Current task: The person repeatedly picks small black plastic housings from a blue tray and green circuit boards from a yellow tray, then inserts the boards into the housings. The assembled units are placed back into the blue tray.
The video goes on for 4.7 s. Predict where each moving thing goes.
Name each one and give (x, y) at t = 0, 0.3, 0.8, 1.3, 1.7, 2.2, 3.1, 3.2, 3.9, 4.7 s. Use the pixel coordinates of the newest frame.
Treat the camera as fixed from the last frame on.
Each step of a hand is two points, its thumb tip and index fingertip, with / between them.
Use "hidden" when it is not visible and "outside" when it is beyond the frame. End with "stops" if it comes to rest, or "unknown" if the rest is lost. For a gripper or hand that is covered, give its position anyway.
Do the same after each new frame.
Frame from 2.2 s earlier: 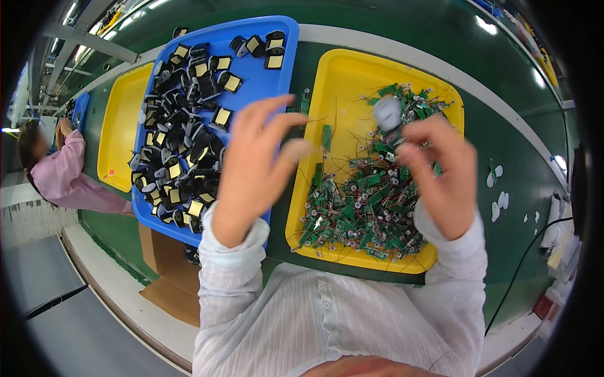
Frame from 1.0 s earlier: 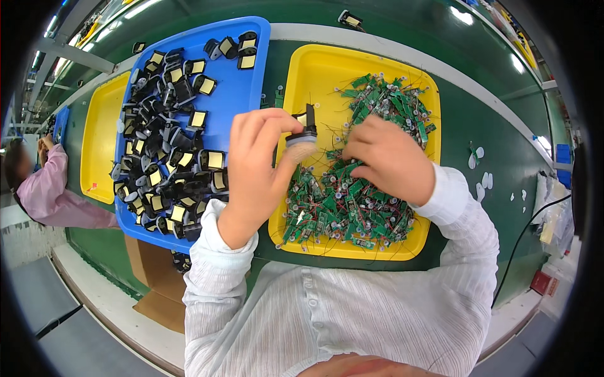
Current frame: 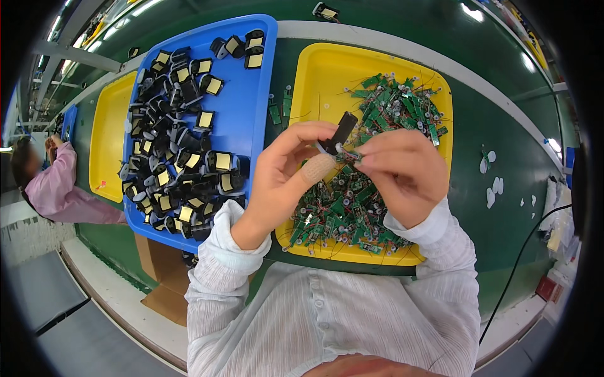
black plastic housing with grey cap: (340, 135) (341, 127) (335, 125) (328, 127) (335, 138) (353, 137) (348, 164) (348, 164) (356, 161) (369, 157)
green circuit board with wires: (353, 156) (347, 154) (343, 154) (341, 167) (339, 171) (342, 167) (347, 169) (346, 169) (344, 167) (340, 167)
left hand: (329, 165)/(332, 133) (326, 163)/(327, 134) (321, 160)/(321, 134) (318, 159)/(313, 136) (320, 164)/(319, 145) (324, 165)/(322, 144) (318, 163)/(321, 140) (320, 164)/(323, 141) (322, 165)/(323, 144) (330, 166)/(329, 133)
right hand: (368, 168)/(367, 158) (364, 185)/(358, 168) (364, 186)/(357, 168) (370, 157)/(362, 137) (335, 183)/(335, 163) (336, 177)/(335, 163) (357, 174)/(351, 164) (356, 173)/(351, 163) (354, 168)/(348, 161) (343, 168)/(341, 169)

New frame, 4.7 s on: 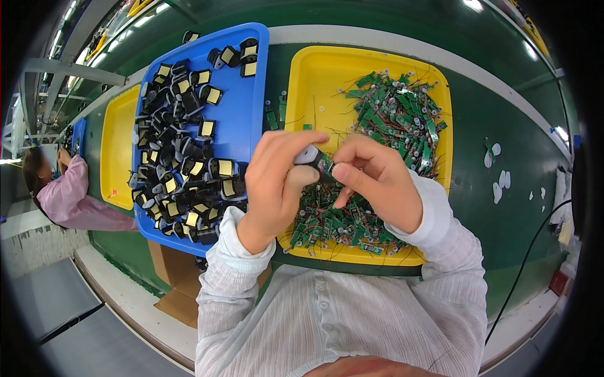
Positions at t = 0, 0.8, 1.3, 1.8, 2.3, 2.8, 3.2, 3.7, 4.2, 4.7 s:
black plastic housing with grey cap: (314, 162) (248, 160) (368, 17) (323, 19) stops
black plastic housing with grey cap: (207, 129) (207, 129) (224, 119) (243, 109) (246, 115) (333, 149) (331, 142) (333, 144) (339, 156) (340, 158)
green circuit board with wires: (331, 170) (339, 156) hidden hidden hidden hidden hidden hidden hidden hidden
green circuit board with wires: hidden hidden hidden hidden hidden (338, 170) (357, 177) (354, 180) (350, 192) (348, 181)
left hand: (320, 169)/(318, 136) (329, 167)/(311, 107) (224, 138)/(208, 128) (254, 125)/(239, 112) (260, 114)/(246, 116) (327, 181)/(322, 152) (333, 179)/(324, 154) (329, 179)/(323, 156) (323, 178)/(325, 161) (328, 181)/(329, 159)
right hand: (333, 170)/(333, 171) (348, 158)/(349, 147) (380, 23)/(378, 16) (365, 123)/(356, 107) (326, 136)/(316, 127) (338, 177)/(341, 168) (346, 180)/(358, 175) (345, 184)/(357, 180) (339, 192)/(347, 185) (337, 188)/(343, 179)

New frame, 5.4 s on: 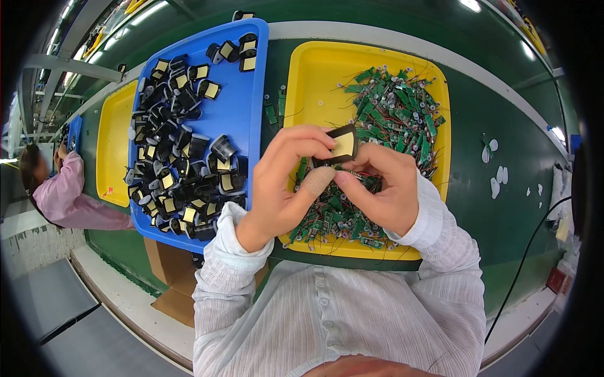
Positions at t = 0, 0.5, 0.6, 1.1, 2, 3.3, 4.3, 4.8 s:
black plastic housing with grey cap: (339, 146) (336, 146) (338, 143) (331, 141) (324, 161) (322, 148) (353, 10) (293, 8)
black plastic housing with grey cap: (210, 90) (210, 90) (210, 90) (210, 90) (210, 90) (210, 90) (221, 87) (313, 139)
left hand: (328, 171)/(324, 155) (319, 170)/(322, 151) (319, 166)/(325, 146) (315, 165)/(316, 145) (316, 161)/(320, 139) (326, 166)/(329, 119) (221, 102)/(215, 89) (305, 139)/(298, 133)
right hand: (339, 181)/(346, 170) (340, 175)/(342, 165) (342, 173)/(343, 161) (340, 173)/(339, 160) (352, 169)/(348, 157) (343, 173)/(347, 166) (373, 18)/(372, 12) (372, 106)/(367, 103)

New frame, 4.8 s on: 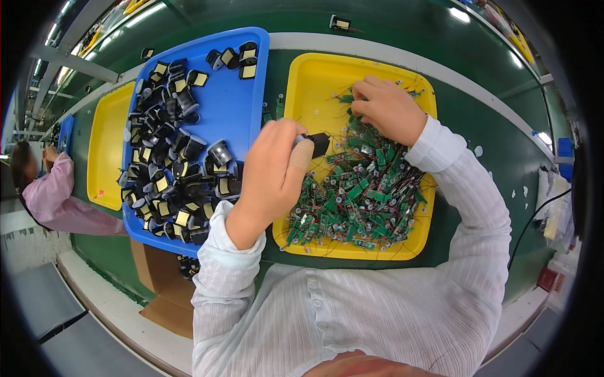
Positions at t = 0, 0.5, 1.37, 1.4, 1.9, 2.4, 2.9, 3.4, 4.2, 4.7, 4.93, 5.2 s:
black plastic housing with grey cap: (314, 144) (324, 127) (339, 127) (340, 126) (348, 131) (340, 130) (347, 132) (350, 135) (344, 135) (335, 134) (338, 133) (327, 147)
green circuit board with wires: hidden (356, 126) (359, 155) (359, 155) (363, 164) (348, 164) (364, 161) (365, 161) (343, 169) (336, 165) (342, 163) (348, 166)
left hand: (306, 144)/(299, 138) (324, 149)/(317, 131) (343, 170)/(329, 143) (342, 169)/(330, 142) (340, 170)/(332, 148) (322, 159)/(321, 143) (342, 174)/(331, 151) (340, 171)/(333, 152) (329, 169)/(327, 146) (321, 164)/(320, 145) (333, 170)/(325, 137) (316, 163)/(317, 136)
right hand: (365, 116)/(360, 113) (367, 127)/(361, 104) (350, 162)/(366, 151) (350, 163)/(366, 152) (349, 168)/(367, 158) (345, 180)/(354, 149) (350, 171)/(346, 163) (350, 168)/(344, 163) (347, 175)/(345, 162) (345, 173)/(342, 161) (349, 167)/(345, 155) (359, 171)/(354, 157)

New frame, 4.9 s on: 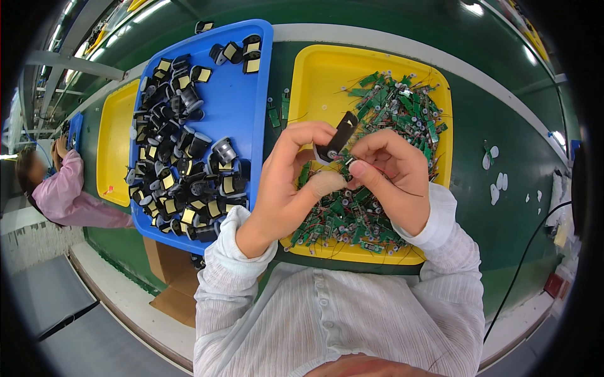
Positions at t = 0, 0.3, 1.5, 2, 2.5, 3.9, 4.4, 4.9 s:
black plastic housing with grey cap: (338, 138) (326, 152) (331, 168) (335, 150) (324, 144) (344, 10) stops
black plastic housing with grey cap: hidden hidden hidden hidden hidden (222, 101) (267, 114) (348, 143)
green circuit board with wires: hidden hidden hidden hidden hidden hidden (351, 139) (355, 166)
left hand: (337, 173)/(328, 138) (318, 166)/(320, 136) (329, 170)/(335, 146) (336, 163)/(344, 121) (324, 167)/(327, 121) (227, 110)/(217, 96) (250, 102)/(236, 85) (338, 168)/(338, 139)
right hand: (354, 170)/(351, 157) (364, 176)/(360, 159) (356, 183)/(354, 177) (350, 177)/(358, 175) (353, 174)/(351, 165) (365, 122)/(378, 115) (361, 138)/(332, 140) (356, 168)/(350, 169)

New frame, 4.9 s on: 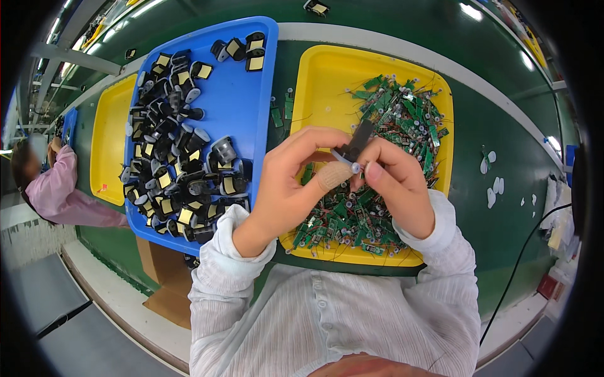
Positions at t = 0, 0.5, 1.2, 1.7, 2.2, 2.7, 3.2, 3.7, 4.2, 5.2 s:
black plastic housing with grey cap: (355, 146) (351, 141) (354, 145) (351, 151) (354, 147) (339, 142) (333, 166) (334, 167) (335, 167) (330, 148)
green circuit board with wires: (362, 170) (364, 162) hidden hidden hidden (350, 161) (356, 168) (355, 170) (351, 171) (346, 166)
left hand: (344, 171)/(344, 141) (341, 174)/(341, 142) (345, 177)/(341, 153) (341, 176)/(339, 157) (340, 175)/(343, 151) (334, 166)/(332, 134) (320, 158)/(332, 140) (324, 164)/(332, 145) (325, 164)/(332, 145) (336, 170)/(338, 121)
right hand: (364, 172)/(357, 172) (359, 172)/(359, 169) (358, 168)/(358, 194) (351, 180)/(348, 184) (354, 177)/(347, 174) (357, 169)/(350, 161) (364, 174)/(361, 164) (362, 178)/(360, 165) (360, 179)/(359, 158) (353, 176)/(355, 165)

